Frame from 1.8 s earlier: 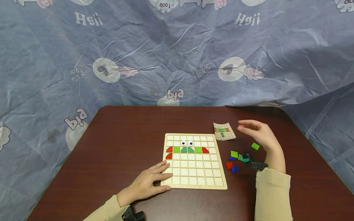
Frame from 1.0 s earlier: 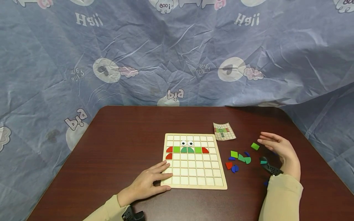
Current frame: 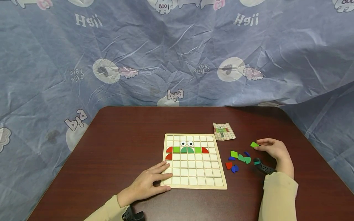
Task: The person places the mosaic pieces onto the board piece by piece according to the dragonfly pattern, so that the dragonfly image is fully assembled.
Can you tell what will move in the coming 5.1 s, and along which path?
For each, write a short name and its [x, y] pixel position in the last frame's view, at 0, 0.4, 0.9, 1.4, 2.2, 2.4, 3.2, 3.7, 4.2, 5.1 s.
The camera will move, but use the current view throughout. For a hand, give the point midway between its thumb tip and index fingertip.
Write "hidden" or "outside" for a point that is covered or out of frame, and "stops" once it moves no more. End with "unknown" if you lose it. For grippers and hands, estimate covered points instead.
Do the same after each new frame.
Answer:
light green square tile: [254, 145] [256, 144] [248, 136] [228, 130] [193, 135] [186, 140] [176, 155] stops
right hand: [260, 144] [260, 144] [254, 135] [234, 129] [200, 133] [192, 138] [181, 153] [180, 154] [183, 149] [221, 126]

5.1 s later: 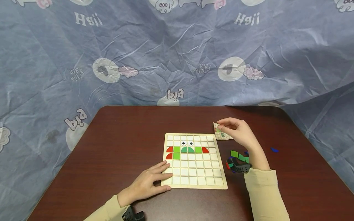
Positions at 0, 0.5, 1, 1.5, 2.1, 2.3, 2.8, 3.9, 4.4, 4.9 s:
dark green quarter-circle tile: [242, 158] [242, 158] [242, 158] [241, 156] [241, 154] [241, 151] [227, 146] [192, 146] [184, 154] [184, 156]
right hand: [221, 125] [234, 128] [239, 146] [242, 155] [243, 152] [242, 150] [228, 145] [197, 144] [189, 151] [189, 153]

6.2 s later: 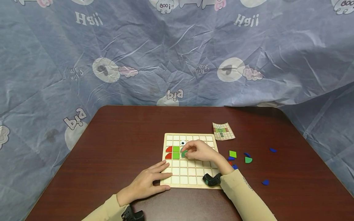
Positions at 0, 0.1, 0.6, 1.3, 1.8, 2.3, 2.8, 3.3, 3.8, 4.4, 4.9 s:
right hand: [187, 154] [187, 153] [187, 153] [187, 156] [187, 156] [205, 141] [230, 142] [249, 153] [253, 158] [250, 158] [249, 159]

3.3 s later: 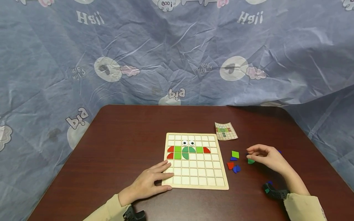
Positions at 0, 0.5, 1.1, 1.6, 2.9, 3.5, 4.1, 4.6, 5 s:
dark green quarter-circle tile: [251, 161] [251, 160] [249, 158] [248, 159] [214, 156] [197, 155] [192, 156] stops
right hand: [252, 153] [256, 159] [253, 159] [252, 160] [220, 154] [203, 153] [199, 155] stops

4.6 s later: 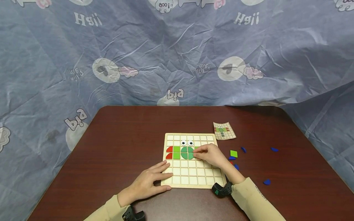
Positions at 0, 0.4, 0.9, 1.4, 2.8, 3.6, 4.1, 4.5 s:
light green square tile: [233, 153] [233, 153] [233, 153] [233, 153] [232, 152] [217, 149] [203, 154] [200, 156]
right hand: [197, 154] [197, 154] [209, 146] [232, 144] [238, 152] [222, 149] [208, 154] [206, 157]

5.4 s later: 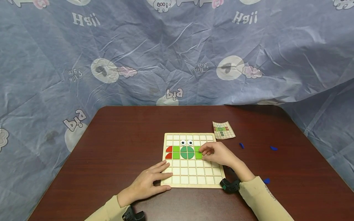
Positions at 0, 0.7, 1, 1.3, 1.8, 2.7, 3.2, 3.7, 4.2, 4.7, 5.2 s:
red quarter-circle tile: [228, 165] [228, 165] [228, 165] [228, 165] [227, 162] [226, 157] [221, 150] [212, 154] [207, 156] stops
right hand: [205, 155] [221, 151] [226, 157] [230, 160] [230, 161] [228, 158] [224, 152] [217, 155] [213, 156] stops

